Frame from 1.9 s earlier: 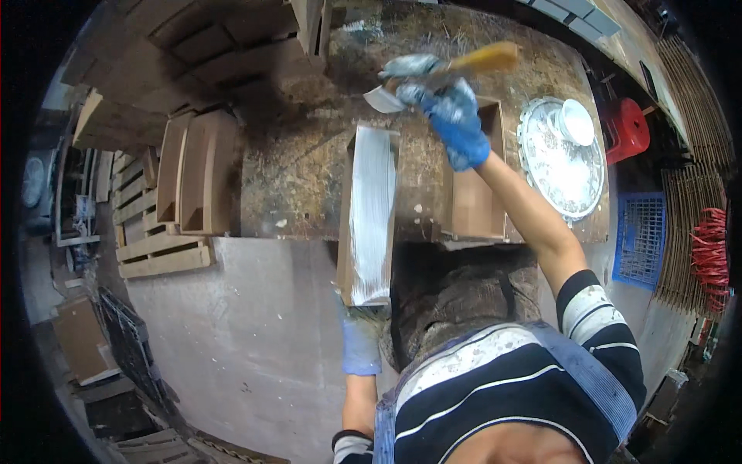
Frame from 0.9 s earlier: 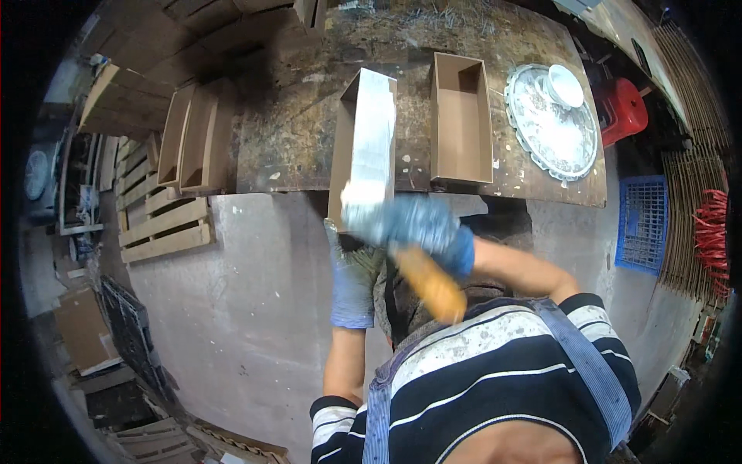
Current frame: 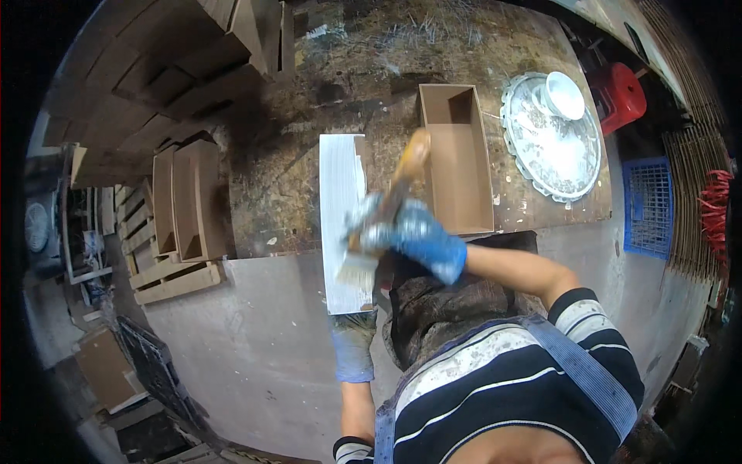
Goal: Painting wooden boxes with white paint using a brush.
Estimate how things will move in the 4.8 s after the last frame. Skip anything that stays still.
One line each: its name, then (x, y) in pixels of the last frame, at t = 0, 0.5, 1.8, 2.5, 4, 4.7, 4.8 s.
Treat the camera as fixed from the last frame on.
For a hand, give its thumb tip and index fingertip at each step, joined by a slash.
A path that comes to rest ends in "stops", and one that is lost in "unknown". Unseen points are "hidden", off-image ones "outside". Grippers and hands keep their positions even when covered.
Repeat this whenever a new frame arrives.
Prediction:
wooden box with white-painted sides: (345, 223) (344, 226) (350, 207) (355, 208) (351, 221) stops
paintbrush with orange wooden handle: (385, 209) (388, 139) (439, 301) (415, 373) (429, 74) (426, 354) (404, 243)
left hand: (362, 305)/(355, 282) (368, 299)/(355, 276) (387, 291)/(350, 266) (374, 304)/(367, 284) (324, 299)/(345, 276) (373, 298)/(370, 275) (354, 303)/(356, 274)
right hand: (372, 225)/(363, 195) (376, 144)/(372, 129) (422, 327)/(405, 321) (408, 362)/(382, 358) (397, 87)/(392, 71) (405, 366)/(382, 355) (395, 280)/(374, 250)

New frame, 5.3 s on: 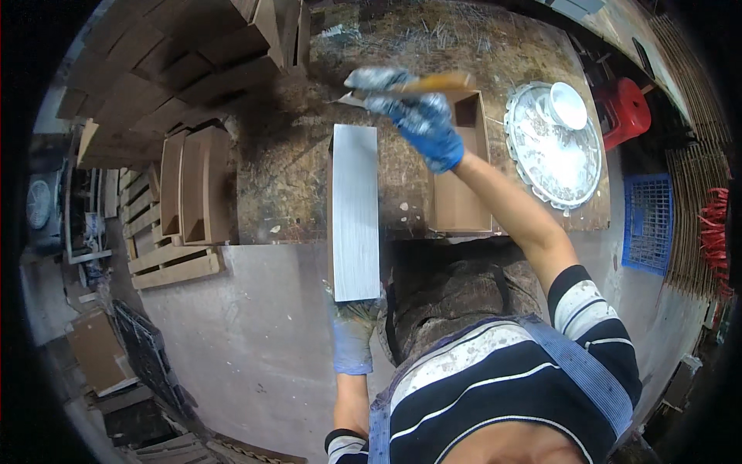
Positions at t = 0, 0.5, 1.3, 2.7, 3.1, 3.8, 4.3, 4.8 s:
wooden box with white-painted sides: (355, 213) (361, 201) (340, 255) (347, 273) (342, 273) (334, 266) (329, 267) (321, 251)
paintbrush with orange wooden handle: (406, 88) (451, 353) (380, 117) (330, 112) (314, 152) (322, 133) (367, 172) (384, 143)
left hand: (335, 293)/(347, 270) (341, 278)/(359, 263) (307, 303)/(307, 286) (305, 311)/(312, 295) (299, 301)/(304, 285) (298, 300)/(304, 282) (297, 302)/(308, 284) (296, 295)/(304, 277)
right hand: (379, 103)/(368, 85) (428, 356)/(409, 343) (380, 124)/(366, 115) (332, 120)/(309, 123) (314, 159)/(302, 160) (319, 142)/(307, 144) (352, 203)/(336, 188) (378, 176)/(362, 158)

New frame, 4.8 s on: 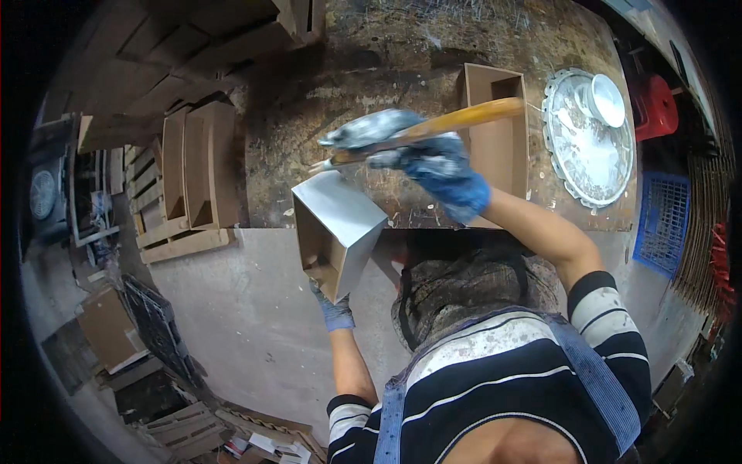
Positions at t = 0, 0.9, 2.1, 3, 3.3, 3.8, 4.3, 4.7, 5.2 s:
wooden box with white-painted sides: (336, 232) (358, 234) (358, 232) (339, 224) (350, 237) (354, 237) (351, 214) (354, 222) (353, 229)
paintbrush with orange wooden handle: (415, 133) (416, 144) (270, 279) (442, 214) (470, 340) (483, 342) (410, 334) (445, 338) (428, 369)
left hand: (310, 280)/(318, 259) (349, 305)/(312, 296) (356, 309)/(317, 303) (320, 300)/(340, 270) (310, 319)/(353, 278) (322, 312)/(358, 278) (328, 294)/(359, 261) (330, 289)/(361, 265) (332, 298)/(361, 268)
right hand: (408, 173)/(388, 148) (394, 169)/(387, 128) (277, 306)/(281, 280) (438, 217)/(428, 177) (447, 346)/(456, 321) (450, 334)/(457, 334) (397, 336)/(379, 329) (448, 341)/(425, 314) (420, 376)/(392, 354)

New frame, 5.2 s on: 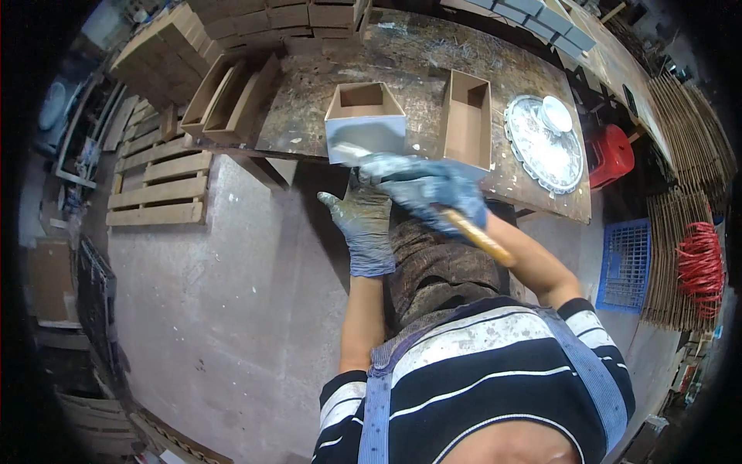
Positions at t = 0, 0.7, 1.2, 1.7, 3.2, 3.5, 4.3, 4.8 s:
wooden box with white-painted sides: (365, 123) (354, 128) (362, 149) (357, 151) (352, 154) (355, 156) (362, 149) (364, 146)
paintbrush with orange wooden handle: (423, 200) (449, 192) (545, 142) (597, 124) (487, 105) (458, 94) (448, 106) (439, 167)
left hand: (319, 196)/(357, 166) (309, 212)/(342, 175) (326, 220)/(349, 204) (348, 208)/(358, 205) (334, 207)/(332, 206) (340, 208)/(338, 208) (347, 202)/(346, 202) (348, 196)/(350, 199)
right hand: (416, 202)/(389, 181) (447, 194)/(435, 182) (555, 136)/(549, 128) (590, 116)/(595, 120) (487, 99)/(484, 98) (451, 90)/(449, 88) (436, 113)/(439, 102) (425, 169)/(427, 157)

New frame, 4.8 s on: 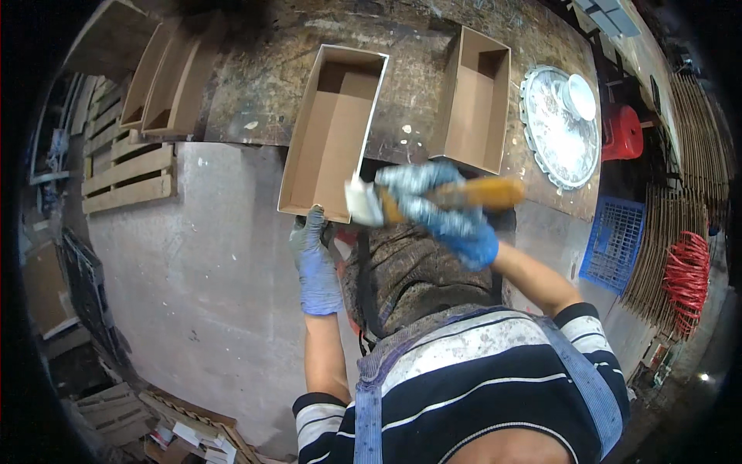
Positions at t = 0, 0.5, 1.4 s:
wooden box with white-painted sides: (334, 133) (327, 140) (318, 166)
paintbrush with orange wooden handle: (434, 198) (445, 176) (376, 13)
left hand: (315, 208)/(319, 200) (304, 215)/(305, 207) (269, 237)/(272, 229)
right hand: (415, 200)/(419, 181) (431, 190)/(431, 160) (371, 16)/(367, 7)

